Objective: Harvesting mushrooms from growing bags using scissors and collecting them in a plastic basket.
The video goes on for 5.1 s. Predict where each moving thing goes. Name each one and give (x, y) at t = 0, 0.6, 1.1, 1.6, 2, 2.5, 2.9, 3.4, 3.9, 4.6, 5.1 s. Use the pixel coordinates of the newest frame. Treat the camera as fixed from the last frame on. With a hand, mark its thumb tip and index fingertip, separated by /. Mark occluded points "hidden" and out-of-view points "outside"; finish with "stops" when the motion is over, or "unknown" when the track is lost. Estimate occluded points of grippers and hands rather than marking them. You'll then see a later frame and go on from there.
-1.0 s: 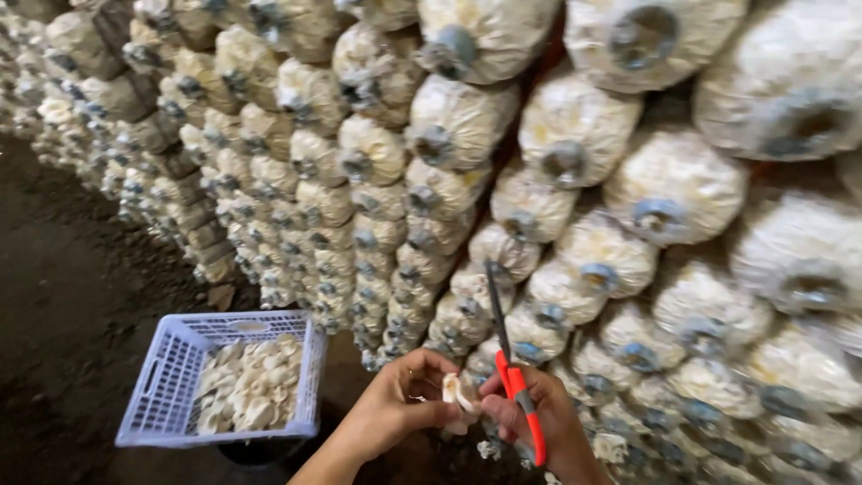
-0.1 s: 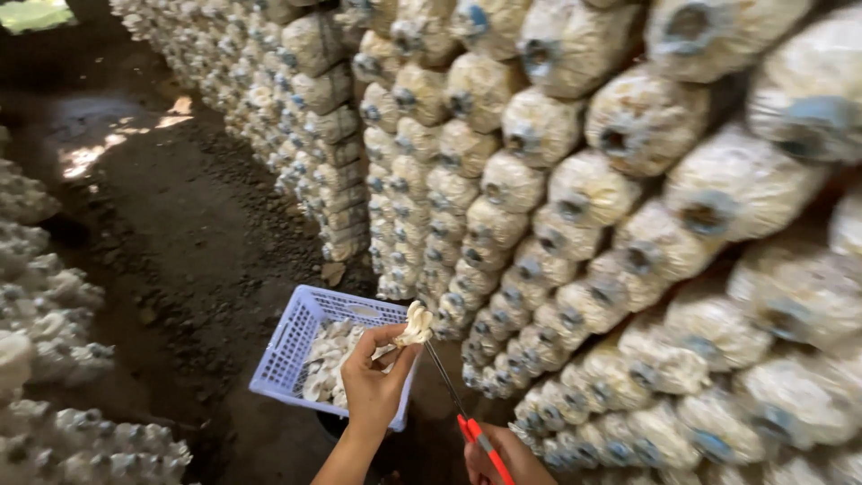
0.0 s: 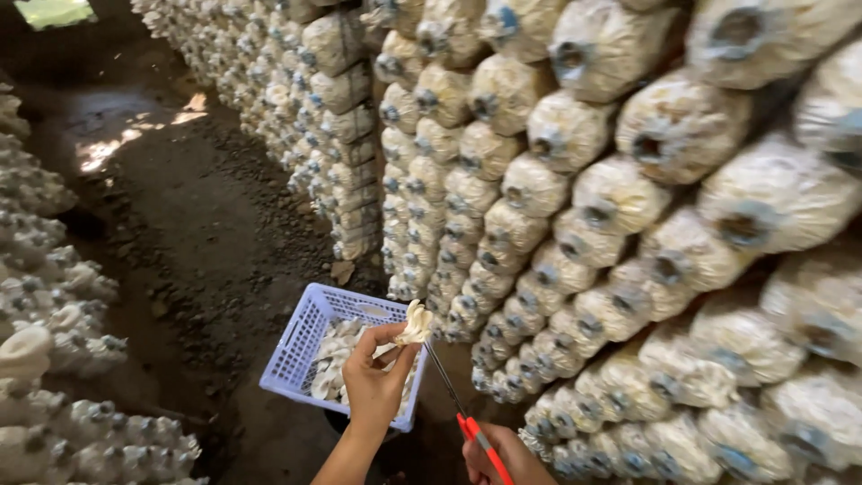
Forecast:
red-handled scissors: (467, 423) (420, 391) (396, 375) (392, 377) (393, 382) (389, 377) (388, 378) (389, 377) (393, 383) (391, 377) (393, 374)
small white oyster mushroom cluster: (415, 325) (379, 334) (356, 348) (347, 352) (338, 350) (346, 344) (348, 345) (345, 343) (338, 339) (350, 332) (352, 338)
left hand: (414, 345)/(407, 331) (375, 351)/(376, 343) (360, 355)/(361, 351) (348, 357)/(349, 353) (343, 354)/(334, 350) (352, 349)/(341, 349) (353, 350)/(348, 351) (353, 343)/(345, 345) (346, 342)/(338, 343) (353, 342)/(343, 346) (357, 345)/(348, 344)
right hand: (463, 440)/(469, 460) (408, 402)/(424, 421) (378, 383)/(411, 402) (371, 376)/(398, 392) (373, 381)/(398, 403) (373, 382)/(404, 405) (371, 380)/(402, 402) (371, 379)/(394, 403) (372, 381)/(402, 404) (373, 379)/(400, 404) (375, 379)/(406, 400)

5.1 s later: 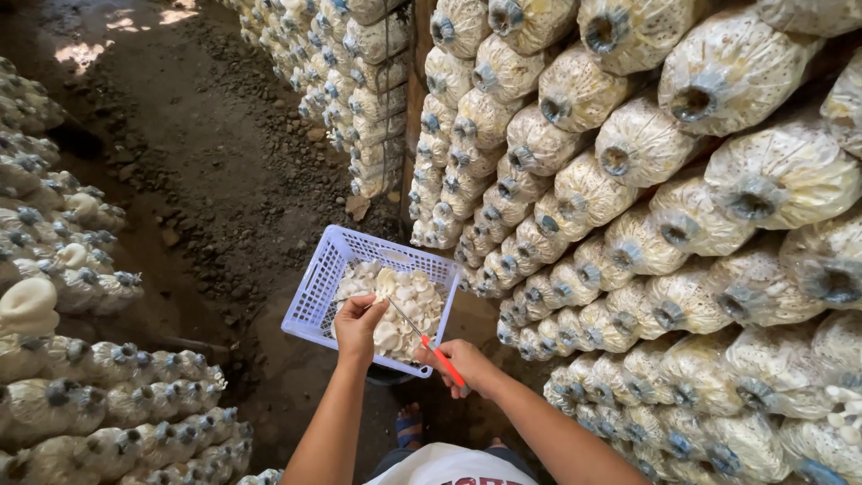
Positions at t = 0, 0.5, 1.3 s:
red-handled scissors: (430, 345) (429, 348) (462, 369)
left hand: (386, 303)/(375, 301) (384, 305)/(375, 302) (338, 372)/(337, 378)
right hand: (411, 349)/(443, 372) (413, 353)/(437, 376) (447, 377)/(471, 392)

